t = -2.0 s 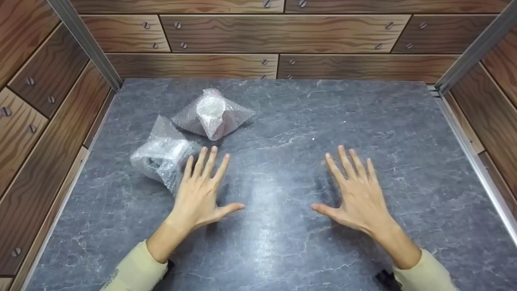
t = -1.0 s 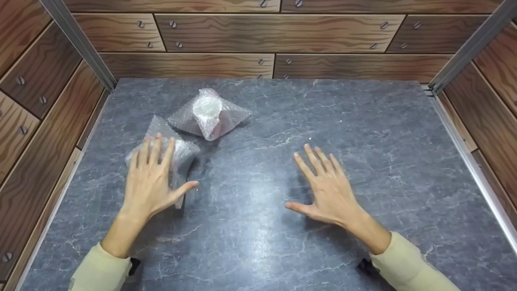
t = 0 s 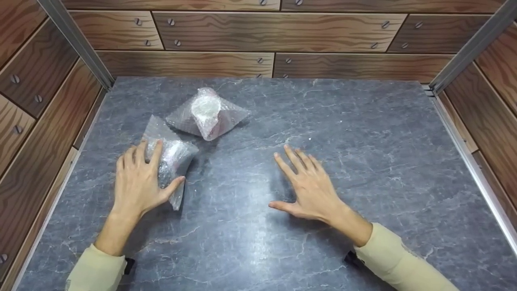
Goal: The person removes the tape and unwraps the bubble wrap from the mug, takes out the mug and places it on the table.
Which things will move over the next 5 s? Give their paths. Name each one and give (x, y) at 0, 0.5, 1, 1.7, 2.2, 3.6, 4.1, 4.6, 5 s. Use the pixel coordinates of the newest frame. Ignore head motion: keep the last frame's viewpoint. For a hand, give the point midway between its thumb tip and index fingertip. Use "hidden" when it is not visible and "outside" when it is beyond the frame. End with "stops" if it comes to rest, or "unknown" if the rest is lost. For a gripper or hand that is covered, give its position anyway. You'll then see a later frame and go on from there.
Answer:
bubble-wrapped blue-grey mug: (164, 156) (170, 159) (185, 166) (201, 169) (207, 170) (223, 174) (230, 176) (240, 177) (246, 177)
left hand: (182, 163) (188, 167) (200, 173) (215, 178) (220, 180) (238, 190) (246, 192) (253, 191) (255, 188)
right hand: (280, 181) (270, 178) (266, 177) (246, 179) (233, 179) (243, 181) (252, 183) (261, 183) (267, 182)

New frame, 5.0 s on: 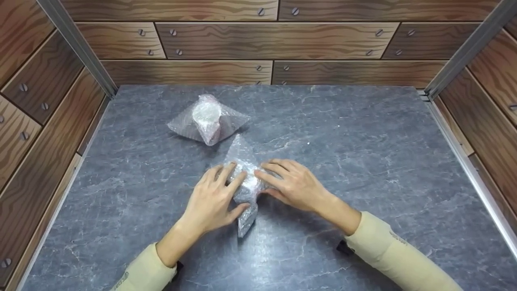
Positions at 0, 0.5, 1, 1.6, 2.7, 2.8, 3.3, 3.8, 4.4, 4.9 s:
bubble-wrapped blue-grey mug: (246, 179) (254, 176) (264, 172) (274, 168) (280, 166) stops
left hand: (255, 191) (262, 188) (271, 184) (281, 178) (287, 174) (286, 174) (279, 181) (281, 182) (280, 178) (280, 176)
right hand: (266, 185) (275, 182) (284, 178) (294, 174) (300, 172) (301, 171) (304, 166) stops

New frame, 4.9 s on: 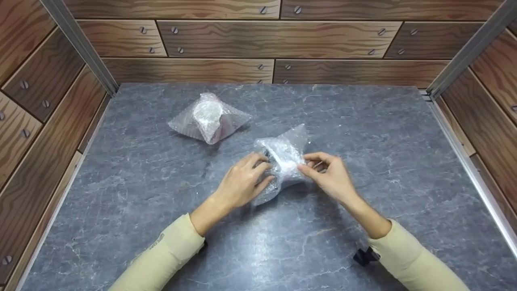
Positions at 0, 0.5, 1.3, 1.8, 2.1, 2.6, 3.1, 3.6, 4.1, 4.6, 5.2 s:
right hand: (307, 167) (307, 167) (304, 167) (300, 172) (299, 174) (296, 176) stops

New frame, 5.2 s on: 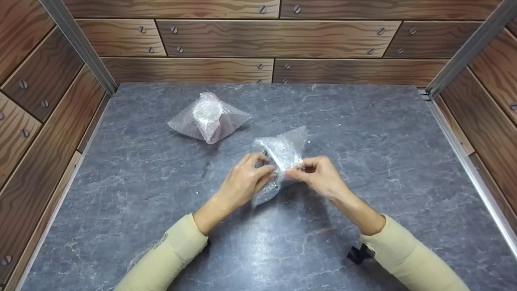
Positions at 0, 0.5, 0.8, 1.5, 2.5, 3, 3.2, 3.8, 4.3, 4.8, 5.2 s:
left hand: (283, 175) (283, 175) (282, 174) (281, 162) (282, 158) (282, 152) (281, 149) (282, 140) (282, 132) (280, 126) (277, 122)
right hand: (295, 178) (296, 176) (297, 176) (297, 175) (297, 173) (300, 174) (301, 173) (304, 170) stops

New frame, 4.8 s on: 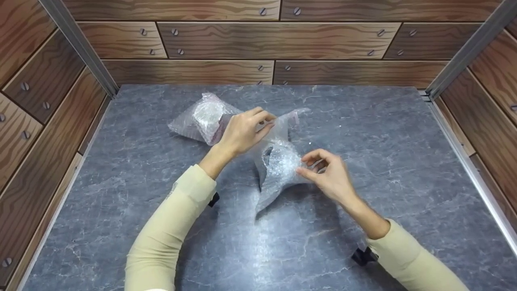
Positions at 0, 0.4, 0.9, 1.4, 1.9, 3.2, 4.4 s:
left hand: (280, 127) (278, 124) (273, 119) (272, 119) (266, 129) (271, 162) (275, 168)

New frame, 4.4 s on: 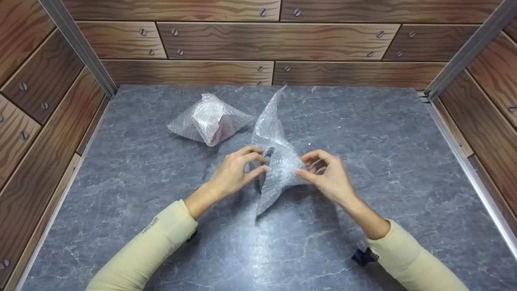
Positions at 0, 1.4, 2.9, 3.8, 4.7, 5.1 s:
right hand: (304, 170) (309, 179) (308, 208) (304, 223) (301, 226) (305, 215)

